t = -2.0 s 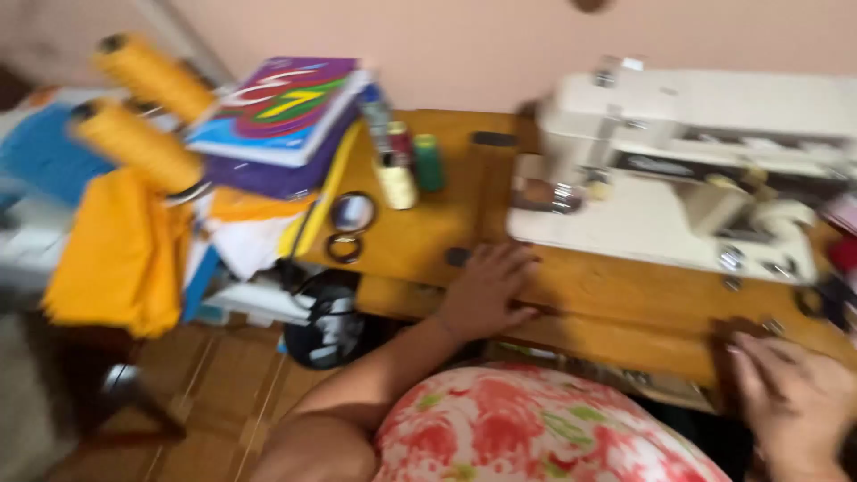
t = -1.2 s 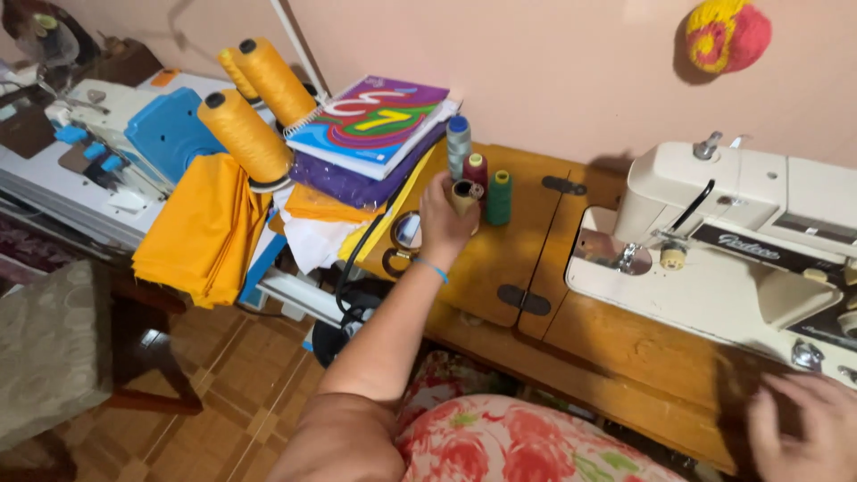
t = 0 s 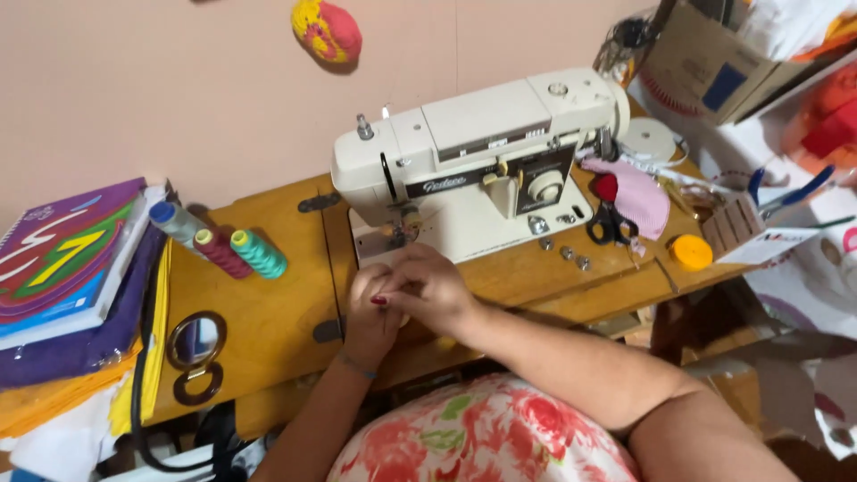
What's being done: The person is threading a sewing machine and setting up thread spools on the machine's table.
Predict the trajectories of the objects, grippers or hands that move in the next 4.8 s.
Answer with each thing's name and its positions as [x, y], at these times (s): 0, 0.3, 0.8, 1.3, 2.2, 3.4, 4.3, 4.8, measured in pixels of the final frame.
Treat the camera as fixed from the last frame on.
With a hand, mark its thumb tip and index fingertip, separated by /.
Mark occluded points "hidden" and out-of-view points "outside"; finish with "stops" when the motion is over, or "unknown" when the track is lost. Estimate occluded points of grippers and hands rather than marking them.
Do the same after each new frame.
pale yellow thread spool: [395, 304] [407, 307] [425, 302] [427, 298] [431, 289] [451, 314] stops
small metal bobbin: [367, 287] [400, 291] [420, 289] [442, 294] [492, 289] hidden hidden hidden
left hand: [401, 295]/[404, 284] [415, 288]/[411, 275] [431, 291]/[435, 268] [457, 298]/[439, 288] [440, 306]/[421, 278] [434, 335]/[427, 299] [436, 337]/[433, 306] [440, 343]/[432, 301]
right hand: [378, 296]/[385, 288] [409, 273]/[418, 268] [625, 179]/[629, 174] [576, 233]/[577, 229] [475, 310]/[468, 276] [460, 321]/[460, 303] [459, 328]/[449, 297] [460, 305]/[458, 302]

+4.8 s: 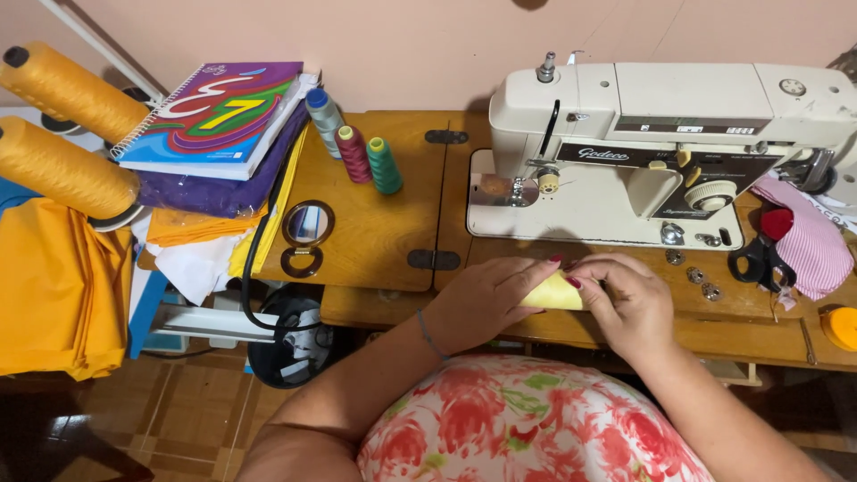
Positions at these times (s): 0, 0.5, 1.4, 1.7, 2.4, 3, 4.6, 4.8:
pale yellow thread spool: [554, 291] [550, 287] [562, 251] [559, 264] [556, 293] [508, 246] [492, 238] [492, 238]
left hand: [543, 308]/[554, 264] [531, 309]/[530, 245] [551, 287]/[544, 277] [550, 288]/[544, 279] [481, 292]/[483, 297] [114, 289]/[126, 286] [417, 468]/[438, 450] [390, 410]/[402, 403]
right hand: [573, 280]/[572, 275] [574, 295]/[579, 264] [570, 260]/[560, 233] [576, 260]/[545, 251] [546, 325]/[542, 281] [506, 275]/[497, 237] [711, 361]/[712, 362] [640, 383]/[635, 402]

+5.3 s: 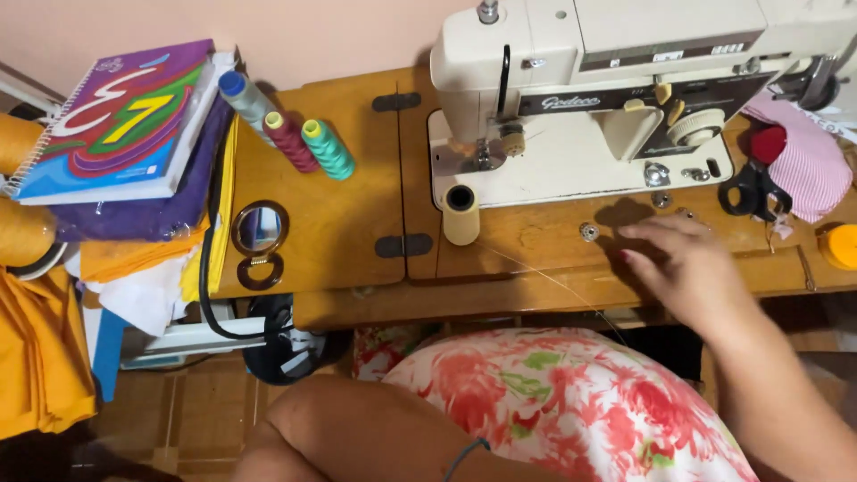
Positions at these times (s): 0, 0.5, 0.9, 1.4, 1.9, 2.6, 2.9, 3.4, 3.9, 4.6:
small metal bobbin: [588, 232] [605, 237] [594, 261] [588, 258] [585, 256] [590, 259] [589, 265] [589, 273] [582, 272] [580, 280]
left hand: outside [609, 339]/[617, 330] [581, 264]/[586, 265] [575, 262]/[576, 265] [575, 266]/[572, 274] [566, 266]/[569, 269] [573, 268]/[566, 278] [579, 273]/[576, 275] [573, 273]/[571, 275] [574, 273]/[590, 268]
right hand: [625, 261]/[624, 231] [602, 246]/[601, 227] [593, 282]/[595, 243] [589, 292]/[589, 248] [592, 279]/[591, 245] [595, 271]/[597, 249] [594, 272]/[595, 255] [597, 279]/[594, 260] [589, 279]/[590, 266] [586, 276]/[579, 262]

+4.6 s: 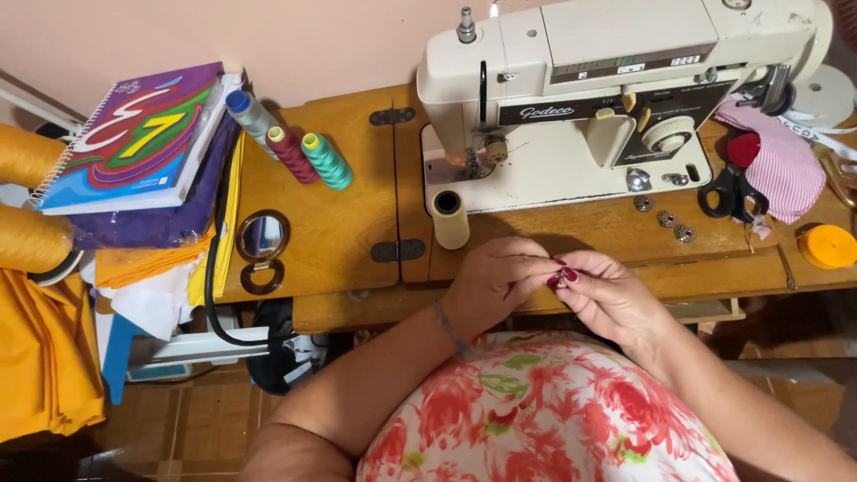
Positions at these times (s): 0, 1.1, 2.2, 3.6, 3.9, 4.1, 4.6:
small metal bobbin: [562, 280] [553, 277] [573, 265] [558, 278] [555, 278] [552, 279] hidden
left hand: [548, 269]/[564, 264] [548, 287]/[547, 250] [545, 288]/[545, 290] [552, 296]/[532, 308] [552, 294]/[532, 304] [549, 296]/[546, 293] [541, 254]/[549, 252]
right hand: [570, 276]/[562, 263] [566, 280]/[560, 268] [575, 275]/[581, 258] [567, 290]/[569, 272] [556, 294]/[558, 267] [555, 291]/[555, 267] [548, 272]/[548, 267]

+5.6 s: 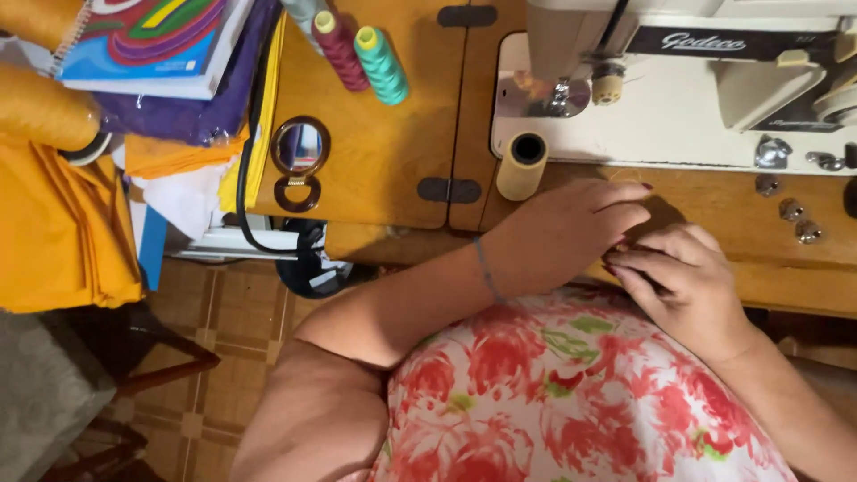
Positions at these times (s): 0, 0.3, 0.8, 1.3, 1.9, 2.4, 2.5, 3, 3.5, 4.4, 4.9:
small metal bobbin: hidden hidden hidden [708, 244] [698, 245] [688, 224] [687, 226] [678, 229] [667, 232] [661, 235] [659, 231]
left hand: [610, 235]/[639, 216] [552, 235]/[575, 210] [551, 244]/[570, 218] [613, 220]/[631, 219] [635, 210]/[633, 220] [666, 221]/[662, 223] [669, 224]/[668, 225] [666, 225]/[670, 216] [656, 224]/[664, 204] [648, 227]/[644, 205] [651, 214]/[648, 205]
right hand: [611, 270]/[614, 260] [530, 260]/[535, 253] [553, 279]/[553, 265] [708, 254]/[719, 238] [707, 247]/[710, 233] [695, 240]/[699, 218] [692, 239]/[697, 219] [672, 244]/[683, 215] [661, 246]/[672, 220] [655, 247]/[669, 223] [658, 239]/[663, 232]

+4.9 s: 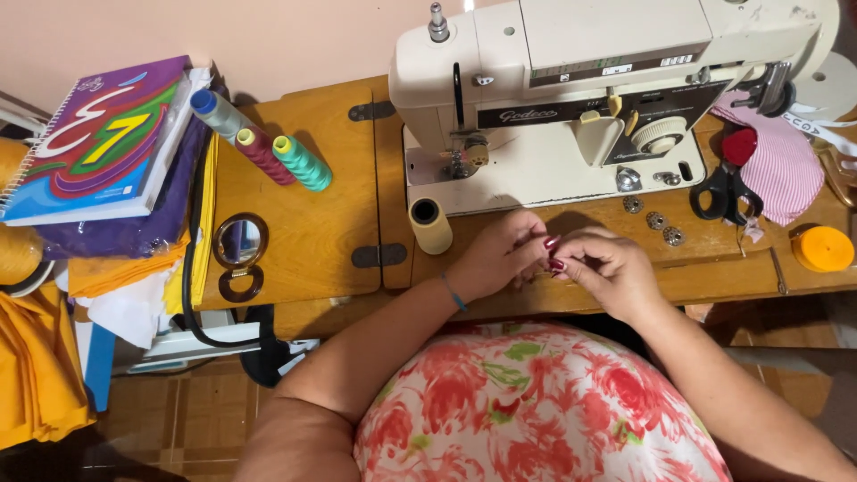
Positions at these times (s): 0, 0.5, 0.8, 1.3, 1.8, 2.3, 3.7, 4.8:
small metal bobbin: [556, 257] [557, 258] [558, 254] [558, 256] [554, 258] [559, 259] [559, 277] [570, 269]
left hand: [546, 244]/[544, 237] [542, 261]/[548, 260] [540, 257]/[540, 263] [540, 256]/[542, 267] [536, 259]/[528, 263] [546, 263]/[536, 265] [548, 259]/[552, 257] [547, 291]/[556, 294]
right hand: [555, 263]/[557, 257] [559, 257]/[560, 252] [556, 267]/[565, 242] [560, 265]/[565, 247] [560, 275]/[561, 250] [551, 276]/[563, 251] [561, 284]/[563, 277] [570, 279]/[575, 272]

